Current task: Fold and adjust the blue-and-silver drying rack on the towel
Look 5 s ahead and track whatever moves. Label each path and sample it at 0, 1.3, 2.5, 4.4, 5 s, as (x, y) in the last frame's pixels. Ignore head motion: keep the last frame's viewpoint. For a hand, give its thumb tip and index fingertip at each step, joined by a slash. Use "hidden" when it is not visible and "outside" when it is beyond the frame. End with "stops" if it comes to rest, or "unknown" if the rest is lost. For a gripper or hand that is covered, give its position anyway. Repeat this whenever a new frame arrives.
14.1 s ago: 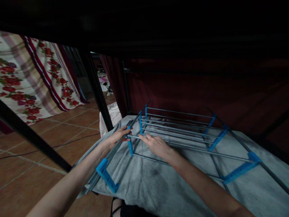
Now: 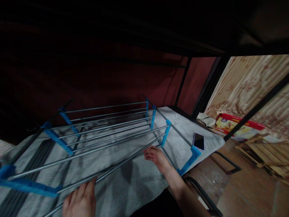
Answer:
blue-and-silver drying rack: (108, 142) (119, 140) (117, 144) (112, 144) (113, 144)
silver metal rod: (113, 169) (125, 153) stops
right hand: (147, 150)/(147, 150) (139, 149)/(134, 147) (54, 188)/(47, 184) (26, 196)/(35, 184) (28, 195)/(37, 185)

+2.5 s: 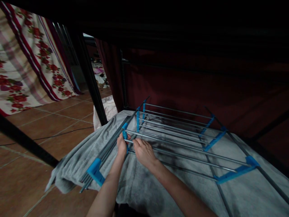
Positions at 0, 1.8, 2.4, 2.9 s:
left hand: (122, 131)/(127, 138) (123, 129)/(124, 136) (120, 126)/(124, 134) (122, 128)/(126, 134)
right hand: (135, 146)/(132, 142) (124, 141)/(127, 137) stops

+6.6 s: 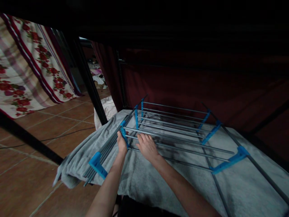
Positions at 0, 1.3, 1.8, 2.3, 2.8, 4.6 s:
blue-and-silver drying rack: (174, 137) hidden (161, 131) (170, 131) (175, 130) (172, 134)
silver metal rod: (176, 148) (192, 148) (192, 148) (192, 148) (187, 146) (187, 147)

